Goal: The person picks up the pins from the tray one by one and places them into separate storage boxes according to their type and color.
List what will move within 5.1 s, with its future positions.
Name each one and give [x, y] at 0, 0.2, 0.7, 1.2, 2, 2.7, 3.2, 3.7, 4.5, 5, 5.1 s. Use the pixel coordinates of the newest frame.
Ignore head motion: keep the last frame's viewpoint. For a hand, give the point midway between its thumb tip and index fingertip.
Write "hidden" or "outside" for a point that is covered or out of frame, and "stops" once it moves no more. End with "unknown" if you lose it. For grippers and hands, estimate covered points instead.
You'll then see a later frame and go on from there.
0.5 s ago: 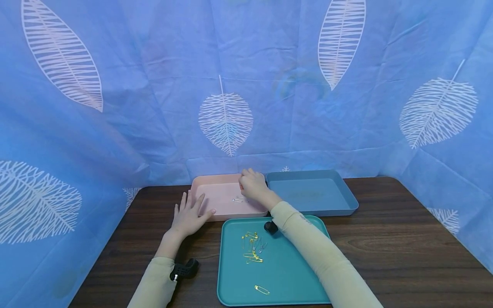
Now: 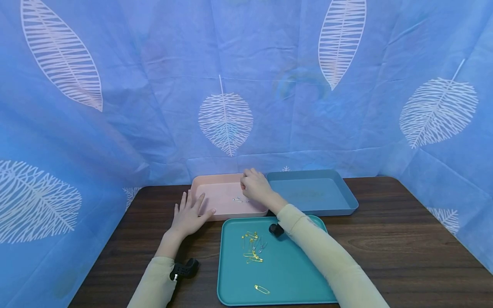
silver safety pin: hidden hidden hidden hidden hidden [262, 243] [262, 240] [261, 237] [253, 220] [252, 207] [252, 205]
right hand: [252, 190] [253, 190] [261, 191] [270, 200] [272, 223] [267, 238] [270, 239] [271, 238] [262, 224] [261, 209] [261, 206]

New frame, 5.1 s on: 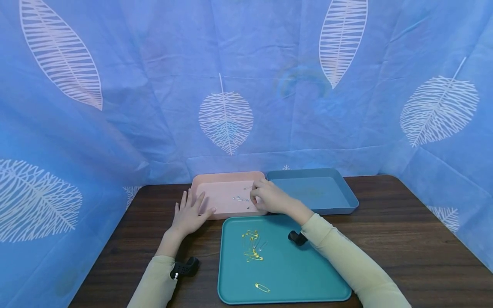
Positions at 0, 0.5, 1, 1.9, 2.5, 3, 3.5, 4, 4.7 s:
silver safety pin: [253, 204] [251, 194] [244, 189] [238, 189] [239, 194] stops
right hand: [262, 205] [259, 195] [252, 189] [242, 184] [245, 186] [250, 188] [256, 195] [262, 205] [268, 226]

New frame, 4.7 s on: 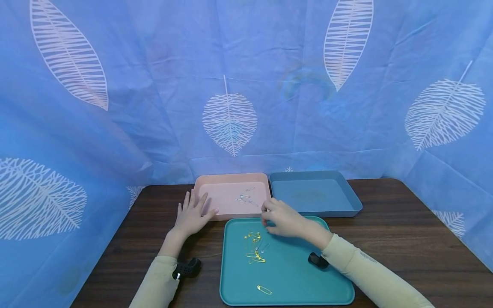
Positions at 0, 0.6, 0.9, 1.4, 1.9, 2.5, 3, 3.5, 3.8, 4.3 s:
silver safety pin: hidden [263, 247] [263, 247] [263, 244] [263, 236] [257, 221] [253, 210] [248, 200] [247, 196] [243, 191]
right hand: [271, 228] [273, 244] [273, 245] [275, 243] [274, 237] [266, 222] [262, 212] [258, 202] [256, 197] [252, 193]

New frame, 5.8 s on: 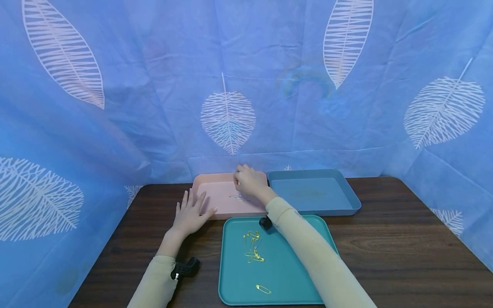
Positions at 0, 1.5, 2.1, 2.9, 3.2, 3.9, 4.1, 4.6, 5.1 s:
silver safety pin: hidden hidden [257, 245] [257, 245] [257, 245] [257, 245] [256, 243] [255, 241] [253, 233]
right hand: [243, 185] [254, 195] [261, 208] [266, 233] [266, 239] [266, 241] [266, 242] [268, 243] [266, 236]

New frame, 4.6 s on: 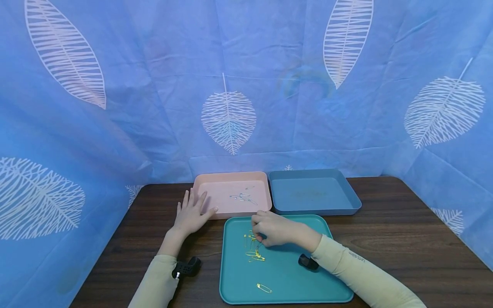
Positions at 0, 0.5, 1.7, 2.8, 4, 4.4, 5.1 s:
silver safety pin: [256, 240] [254, 233] [242, 210] [233, 201] stops
right hand: [268, 242] [266, 236] [253, 211] [243, 200] [243, 198] [250, 197] [273, 196]

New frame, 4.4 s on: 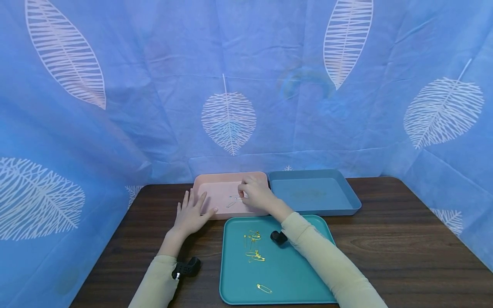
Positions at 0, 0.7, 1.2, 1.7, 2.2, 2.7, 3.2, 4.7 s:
right hand: [249, 198] [272, 197] [299, 197] [325, 198] [337, 192] [343, 192] [344, 197] [345, 200]

